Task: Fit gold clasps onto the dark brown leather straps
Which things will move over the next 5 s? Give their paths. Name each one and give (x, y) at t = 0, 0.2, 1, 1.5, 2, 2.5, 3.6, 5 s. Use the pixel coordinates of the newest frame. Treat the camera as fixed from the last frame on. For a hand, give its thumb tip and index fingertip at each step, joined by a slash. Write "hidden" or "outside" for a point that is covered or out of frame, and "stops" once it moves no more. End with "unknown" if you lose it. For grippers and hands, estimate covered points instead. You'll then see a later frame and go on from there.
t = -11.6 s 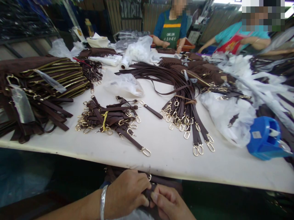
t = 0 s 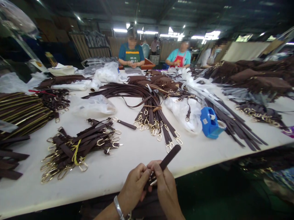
dark brown leather strap with gold buckle: (158, 170) (157, 170) (144, 163) (143, 161) (137, 169) (152, 169) (155, 173) (132, 203)
left hand: (151, 167)/(150, 177) (150, 166)/(148, 176) (142, 157)/(143, 163) (140, 164)/(145, 157) (140, 172)/(146, 167) (149, 174)/(147, 177) (151, 175)/(151, 180) (142, 211)/(143, 213)
right hand: (157, 164)/(150, 168) (159, 164)/(154, 166) (155, 177)/(150, 175) (151, 168)/(148, 176) (143, 176)/(139, 183) (154, 175)/(151, 172) (157, 170)/(157, 179) (140, 216)/(136, 206)

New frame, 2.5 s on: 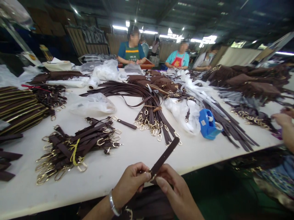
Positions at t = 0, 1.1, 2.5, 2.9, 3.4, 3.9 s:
dark brown leather strap with gold buckle: (155, 169) (158, 173) (137, 204) outside outside outside
left hand: (153, 174)/(151, 178) (154, 176)/(154, 180) (148, 212)/(148, 213) outside outside outside
right hand: (158, 175)/(154, 173) (160, 170)/(160, 179) (145, 217)/(141, 207) outside outside outside

